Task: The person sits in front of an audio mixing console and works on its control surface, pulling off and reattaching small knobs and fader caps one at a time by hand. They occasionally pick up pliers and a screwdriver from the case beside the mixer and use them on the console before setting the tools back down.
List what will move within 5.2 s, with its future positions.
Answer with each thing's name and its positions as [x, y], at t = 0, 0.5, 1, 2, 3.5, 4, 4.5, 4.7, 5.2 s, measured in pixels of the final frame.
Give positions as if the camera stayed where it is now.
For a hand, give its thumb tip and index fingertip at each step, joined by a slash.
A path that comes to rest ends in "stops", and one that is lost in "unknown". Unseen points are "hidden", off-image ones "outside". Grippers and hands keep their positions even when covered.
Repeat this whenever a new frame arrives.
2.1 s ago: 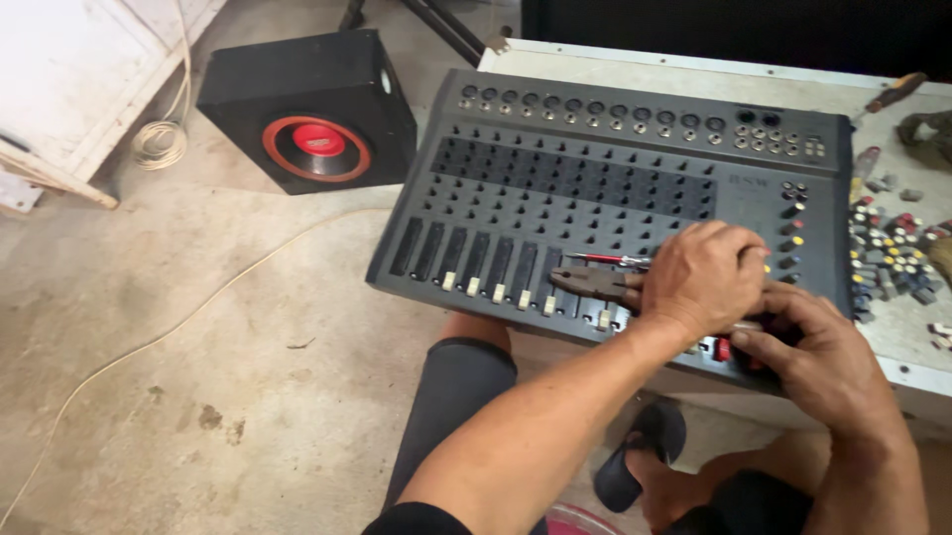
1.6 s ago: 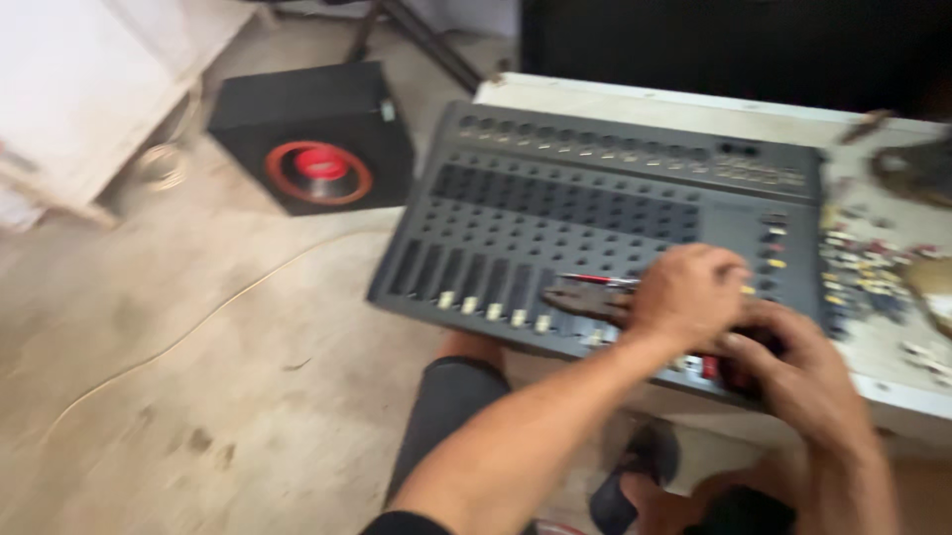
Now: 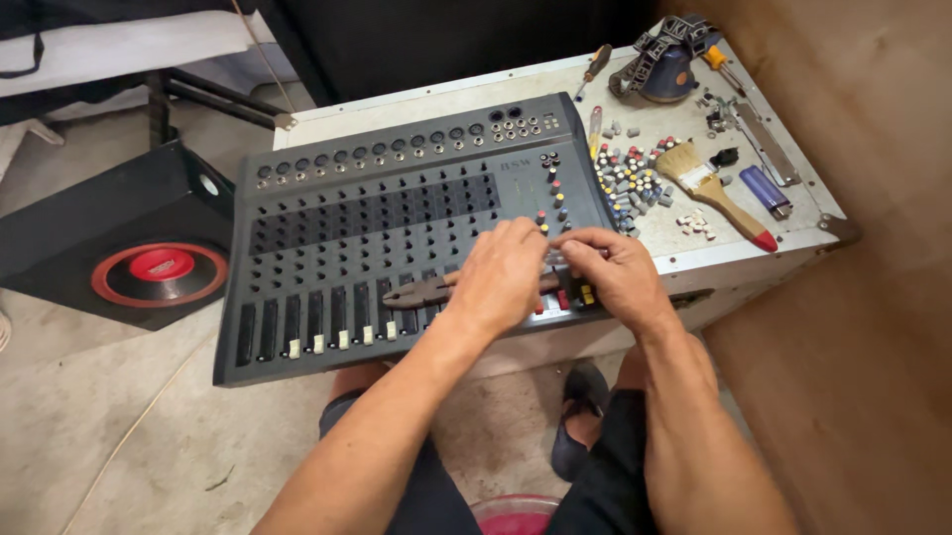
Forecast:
brown-handled pliers: [464, 287] [464, 287] [459, 287] [453, 289] [467, 269] [463, 271] [453, 271] stops
red and clear tester screwdriver: [547, 253] [548, 228] [549, 227] [602, 192] [564, 213] [516, 258] [500, 262] [496, 261] [489, 263]
left hand: [541, 269]/[543, 251] [495, 279]/[476, 226] [543, 322]/[532, 296] [583, 325]/[582, 285] [447, 286]/[436, 250] [413, 292]/[403, 264] [407, 294]/[397, 268] [397, 292]/[387, 266] [391, 291]/[385, 269]
right hand: [568, 248]/[557, 245] [597, 222]/[582, 227] [601, 220]/[585, 225] [661, 205]/[641, 204] [616, 213]/[605, 216] [555, 251]/[553, 247] [539, 265]/[533, 254] [542, 260]/[533, 254] [536, 262]/[527, 249]

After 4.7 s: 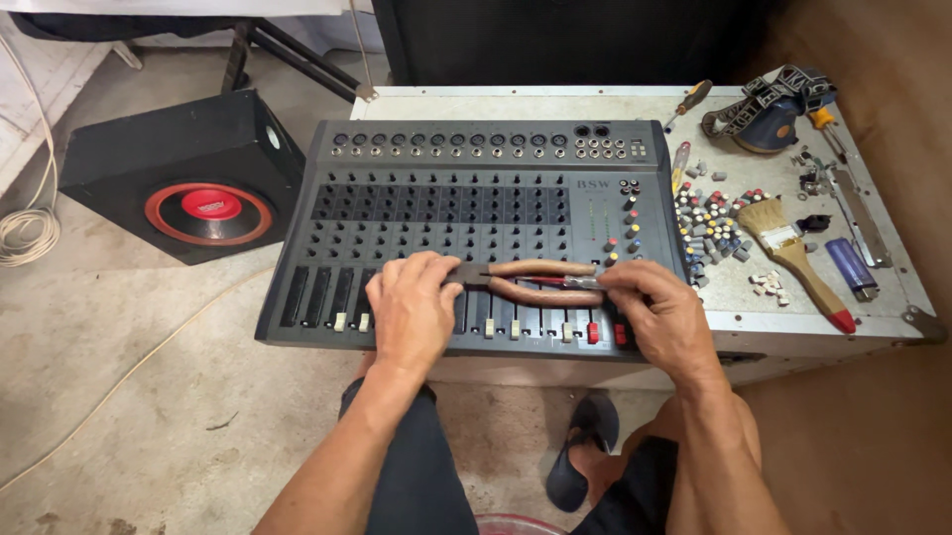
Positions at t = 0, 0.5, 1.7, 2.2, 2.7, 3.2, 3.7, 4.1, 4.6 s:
brown-handled pliers: [509, 279] [509, 279] [509, 279] [509, 279] [512, 275] [502, 273] [537, 245] [513, 267] [488, 264]
red and clear tester screwdriver: [562, 281] [556, 281] [541, 289] [532, 293] [540, 292] [549, 285] [558, 278] [545, 307] [618, 298]
left hand: [457, 291]/[454, 263] [452, 288]/[451, 265] [459, 365]/[444, 331] [448, 376]/[430, 338] [453, 377]/[434, 337] [458, 374]/[441, 333] [503, 328]/[472, 289] [510, 255]/[518, 250] [472, 242]/[488, 227]
right hand: [613, 291]/[606, 283] [608, 292]/[602, 277] [561, 314]/[563, 281] [554, 323]/[548, 288] [577, 309]/[562, 286] [545, 312]/[554, 291] [578, 323]/[592, 303] [553, 338]/[562, 323] [612, 330]/[630, 309]

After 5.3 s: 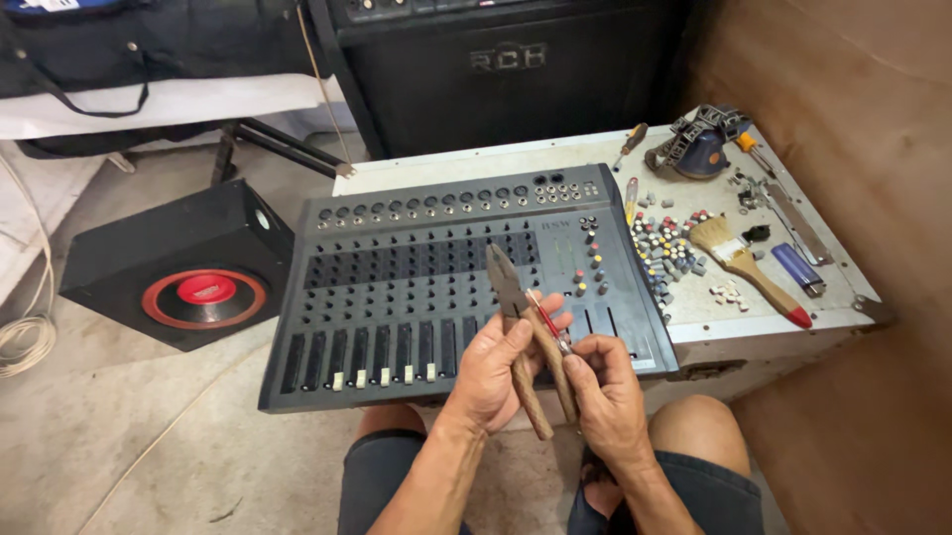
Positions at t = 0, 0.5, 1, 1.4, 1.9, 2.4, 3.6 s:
brown-handled pliers: [524, 327] [557, 322] [705, 297] [733, 265] [732, 255] [725, 256] [708, 258]
red and clear tester screwdriver: [555, 331] [587, 330] [750, 306] [772, 272] [751, 258] [750, 247] [533, 321]
left hand: [522, 323]/[537, 297] [569, 310]/[584, 304] [698, 329]/[699, 323] [735, 292]/[731, 284] [751, 278]/[723, 279] [719, 295]/[715, 285] [509, 307]/[523, 305]
right hand: [571, 361]/[575, 350] [568, 362]/[582, 326] [721, 324]/[733, 298] [754, 283]/[759, 269] [750, 273]/[755, 263] [751, 267]/[757, 251] [569, 354]/[576, 341]

